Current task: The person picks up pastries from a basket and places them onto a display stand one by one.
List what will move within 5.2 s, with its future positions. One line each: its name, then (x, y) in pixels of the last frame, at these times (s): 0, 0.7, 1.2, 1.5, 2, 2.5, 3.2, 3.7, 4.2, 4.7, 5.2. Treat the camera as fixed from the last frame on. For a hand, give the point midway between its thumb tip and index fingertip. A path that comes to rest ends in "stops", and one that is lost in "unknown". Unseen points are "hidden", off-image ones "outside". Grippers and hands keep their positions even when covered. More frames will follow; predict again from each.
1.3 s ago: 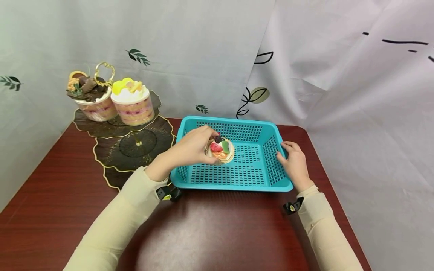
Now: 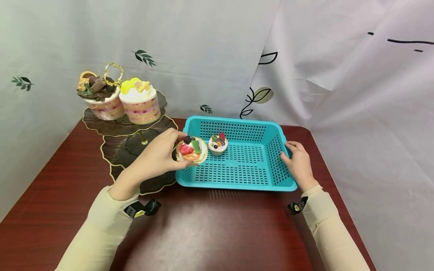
cream swirl fruit cupcake: (192, 151) (170, 148) (156, 145) (149, 143) stops
left hand: (184, 150) (160, 149) (145, 145) (137, 141) (137, 140) (137, 138) (135, 136) (136, 141) (135, 139) (124, 146) (137, 153)

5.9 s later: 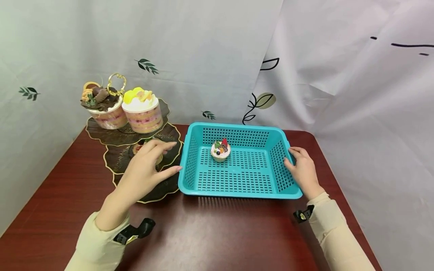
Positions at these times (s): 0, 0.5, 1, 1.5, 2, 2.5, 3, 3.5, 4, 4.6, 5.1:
left hand: (173, 157) (190, 153) (205, 151) (217, 143) (227, 139) (226, 140) (222, 143) (220, 146) (219, 149) stops

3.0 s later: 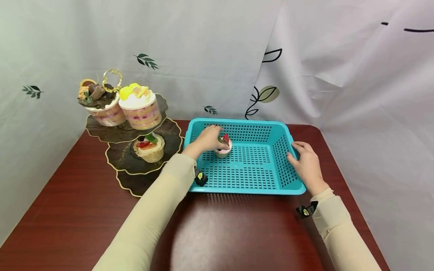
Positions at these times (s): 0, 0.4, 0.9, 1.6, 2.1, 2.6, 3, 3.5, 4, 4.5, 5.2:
white frosted strawberry blueberry cupcake: (223, 147) (223, 147) (224, 146) (225, 148) (226, 147) (227, 144) (226, 142) (225, 139) (226, 139) (224, 141) (218, 150)
left hand: (223, 138) (222, 142) (220, 145) (222, 146) (223, 146) (223, 144) (222, 143) (222, 140) (223, 140) (221, 143) (216, 152)

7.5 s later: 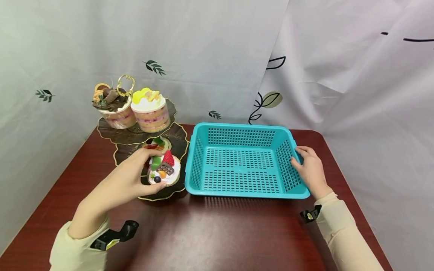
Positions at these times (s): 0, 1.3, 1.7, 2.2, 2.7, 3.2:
white frosted strawberry blueberry cupcake: (164, 169) (126, 154) (126, 150) (129, 149) stops
left hand: (158, 170) (118, 153) (123, 146) (125, 141) stops

